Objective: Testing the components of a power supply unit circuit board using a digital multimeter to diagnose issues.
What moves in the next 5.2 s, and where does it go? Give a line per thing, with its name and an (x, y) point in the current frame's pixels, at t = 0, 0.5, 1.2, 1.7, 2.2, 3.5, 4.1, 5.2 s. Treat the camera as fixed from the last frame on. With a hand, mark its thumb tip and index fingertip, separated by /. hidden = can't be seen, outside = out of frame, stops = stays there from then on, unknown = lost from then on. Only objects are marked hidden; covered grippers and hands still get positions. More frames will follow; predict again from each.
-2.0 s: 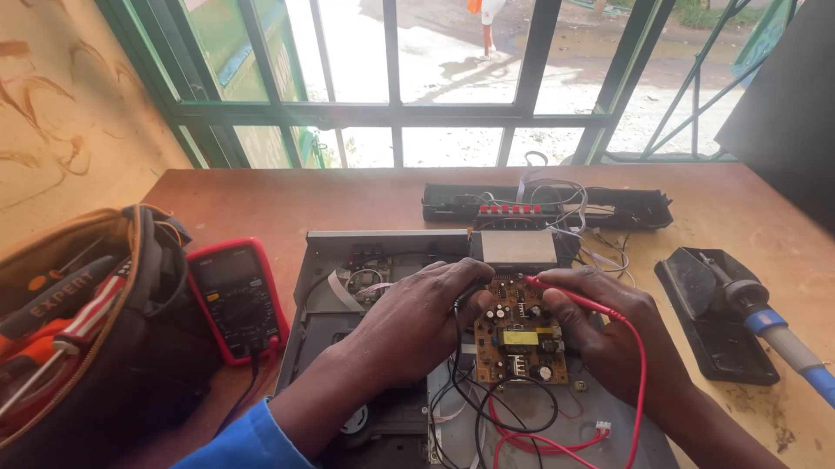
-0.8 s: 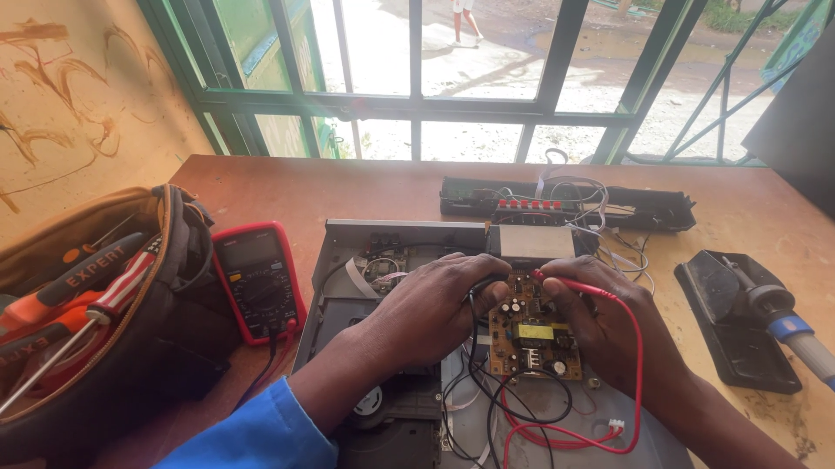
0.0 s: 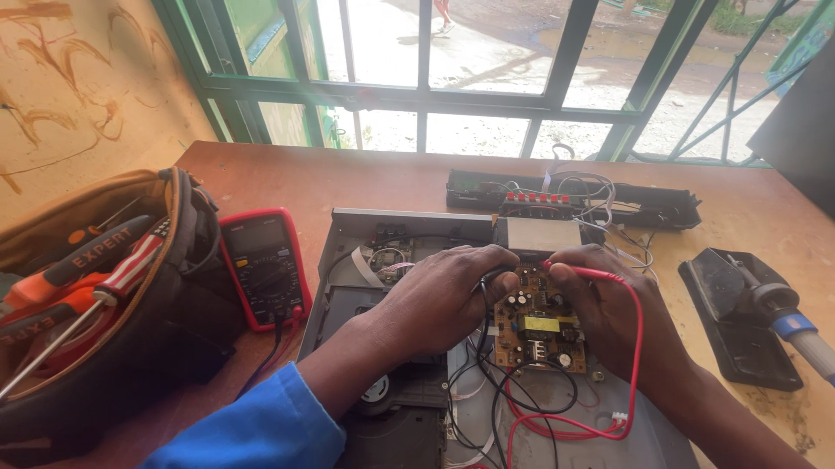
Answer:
left hand: (515, 279)/(514, 268) (512, 265)/(518, 261) (512, 263)/(519, 259) (519, 286)/(520, 274) stops

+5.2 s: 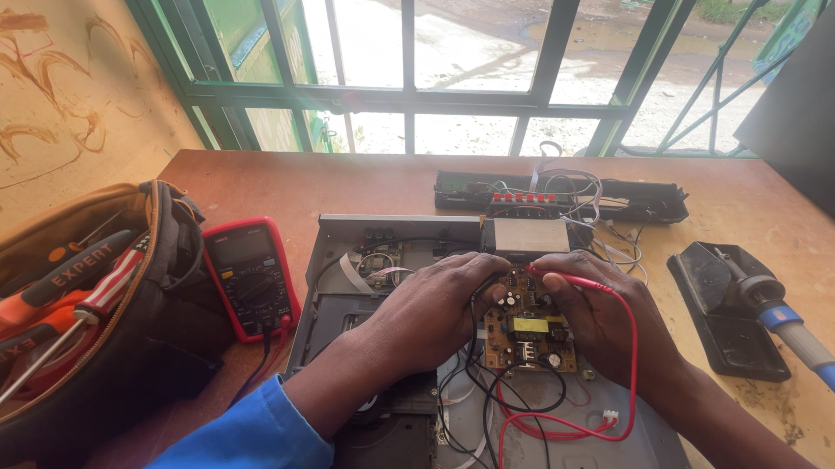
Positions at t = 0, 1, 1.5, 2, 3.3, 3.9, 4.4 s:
red multimeter test probe: (564, 276) (559, 276) (556, 276) (566, 272) (597, 273) stops
black multimeter test probe: (485, 283) (487, 284) (486, 284) (485, 284) (515, 311) hidden hidden
left hand: (507, 287)/(511, 273) (507, 289)/(513, 270) (505, 291)/(510, 272) (507, 287)/(506, 277) (534, 306)/(535, 295) (532, 302)/(525, 293) (530, 308)/(536, 289)
right hand: (550, 280)/(536, 272) (549, 281)/(534, 268) (548, 281)/(532, 270) (561, 273)/(543, 274) (584, 262)/(568, 261) stops

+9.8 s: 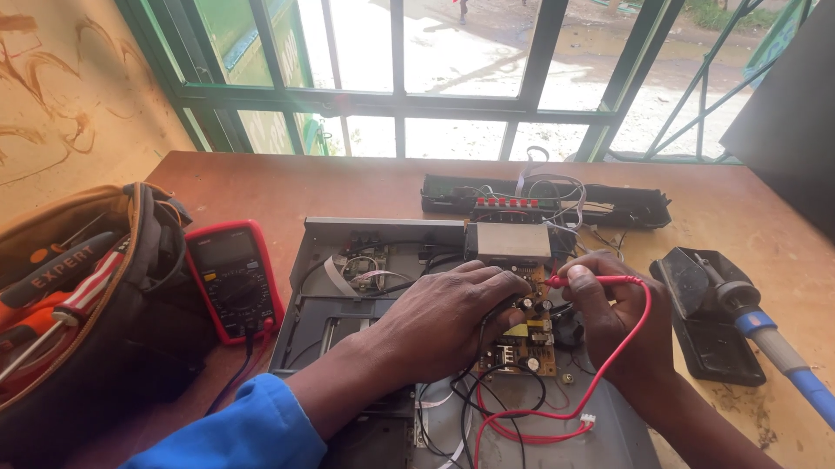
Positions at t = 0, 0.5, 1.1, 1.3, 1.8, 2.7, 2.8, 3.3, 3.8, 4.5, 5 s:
red multimeter test probe: (587, 280) (586, 281) (584, 286) (585, 286) (576, 290) (556, 294) (557, 295) (555, 295) (555, 292) (539, 301) (539, 301)
black multimeter test probe: (498, 309) (502, 304) (490, 293) (481, 290) (477, 290) (471, 283) (470, 284) (470, 291) (468, 293) (456, 283) (456, 285)
left hand: (525, 306)/(525, 296) (528, 310)/(523, 298) (519, 295)/(512, 288) (509, 294)/(507, 286) (505, 294)/(504, 289) (493, 287)/(491, 286) (492, 287)/(492, 287) (491, 296)/(486, 292) (487, 298)/(481, 293) (474, 286)/(470, 291) (477, 288)/(474, 288)
right hand: (581, 268)/(559, 277) (575, 269)/(560, 291) (572, 273)/(549, 294) (575, 271)/(552, 294) (563, 280)/(542, 291) (534, 294)/(523, 292) (534, 293)/(523, 294) (535, 295)/(520, 296) (536, 292)/(521, 292) (532, 309)/(521, 301) (530, 308)/(518, 299)

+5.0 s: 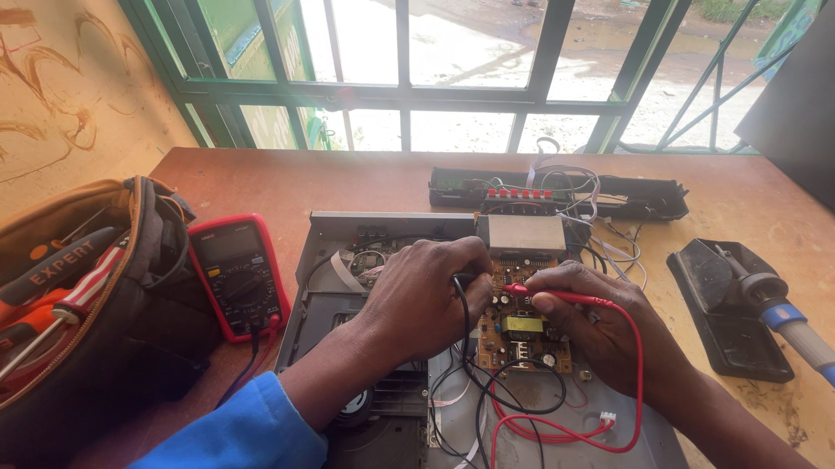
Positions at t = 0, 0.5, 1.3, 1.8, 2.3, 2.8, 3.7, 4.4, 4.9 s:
red multimeter test probe: (551, 294) (547, 291) (550, 288) (548, 290) (547, 294) (578, 275) (541, 298) (539, 298) (562, 291)
left hand: (485, 281)/(483, 282) (489, 282)/(488, 281) (491, 281)/(488, 280) (494, 281)/(486, 280) (493, 281)/(489, 281) (478, 281)/(474, 287) (483, 274)/(476, 280) (480, 274)/(473, 280) (473, 297)/(471, 306)
right hand: (541, 302)/(528, 293) (542, 297)/(531, 292) (546, 294)/(534, 288) (543, 296)/(533, 291) (540, 299)/(529, 295) (569, 274)/(561, 280) (534, 307)/(520, 297) (531, 308)/(518, 297) (553, 293)/(541, 295)

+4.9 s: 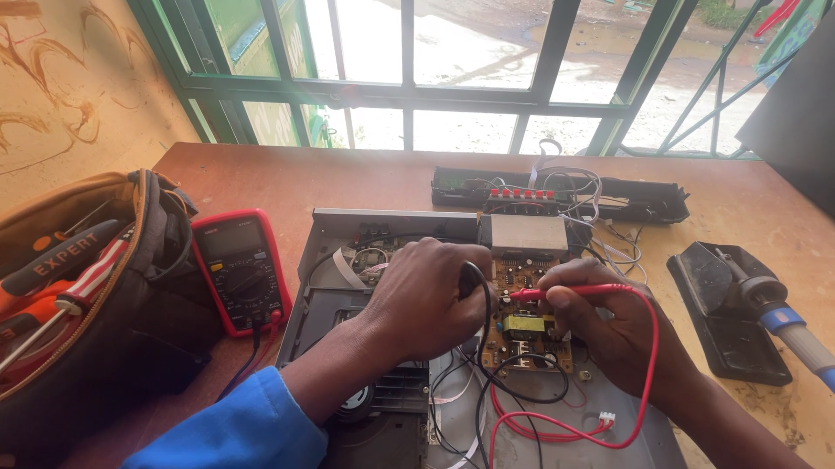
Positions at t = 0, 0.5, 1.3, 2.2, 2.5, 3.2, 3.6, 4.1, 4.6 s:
red multimeter test probe: (564, 292) (548, 321) (531, 346) (538, 344) (540, 335) (545, 331) (547, 333) stops
black multimeter test probe: (470, 275) (474, 285) (475, 283) (481, 289) (485, 293) (486, 312) stops
left hand: (475, 296)/(474, 305) (479, 305)/(482, 310) (478, 303)/(477, 308) (490, 310)/(472, 314) (495, 319)/(474, 321) (496, 327)/(483, 327) (529, 338)/(486, 333) (497, 335)/(475, 331) (493, 330)/(479, 328)
right hand: (555, 294)/(543, 295) (537, 326)/(528, 329) (516, 352)/(507, 339) (522, 351)/(514, 340) (523, 343)/(516, 336) (523, 340)/(514, 333) (523, 341)/(515, 329) (517, 346)/(507, 332) (527, 343)/(515, 333)

